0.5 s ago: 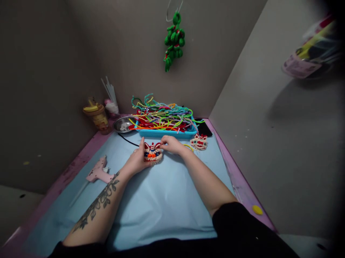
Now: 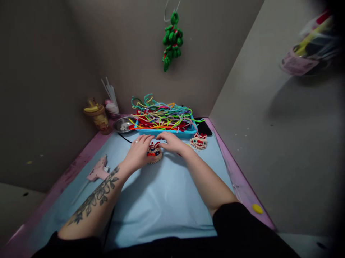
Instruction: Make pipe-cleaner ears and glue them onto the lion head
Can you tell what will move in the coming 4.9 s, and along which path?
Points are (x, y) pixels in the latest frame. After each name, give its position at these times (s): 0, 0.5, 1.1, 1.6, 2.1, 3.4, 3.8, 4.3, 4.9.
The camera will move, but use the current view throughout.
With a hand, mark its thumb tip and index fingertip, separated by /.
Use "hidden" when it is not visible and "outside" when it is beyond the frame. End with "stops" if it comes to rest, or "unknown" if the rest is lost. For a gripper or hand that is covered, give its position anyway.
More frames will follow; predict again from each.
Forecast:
left hand: (152, 156)/(154, 138) (150, 164)/(142, 135) (150, 165)/(142, 137) unknown
right hand: (160, 145)/(156, 141) (158, 146)/(152, 140) (163, 144)/(159, 140) (161, 145)/(160, 147) (161, 147)/(159, 145) (158, 148)/(154, 142) (156, 148)/(154, 148) (158, 149)/(154, 141) (160, 147)/(154, 137)

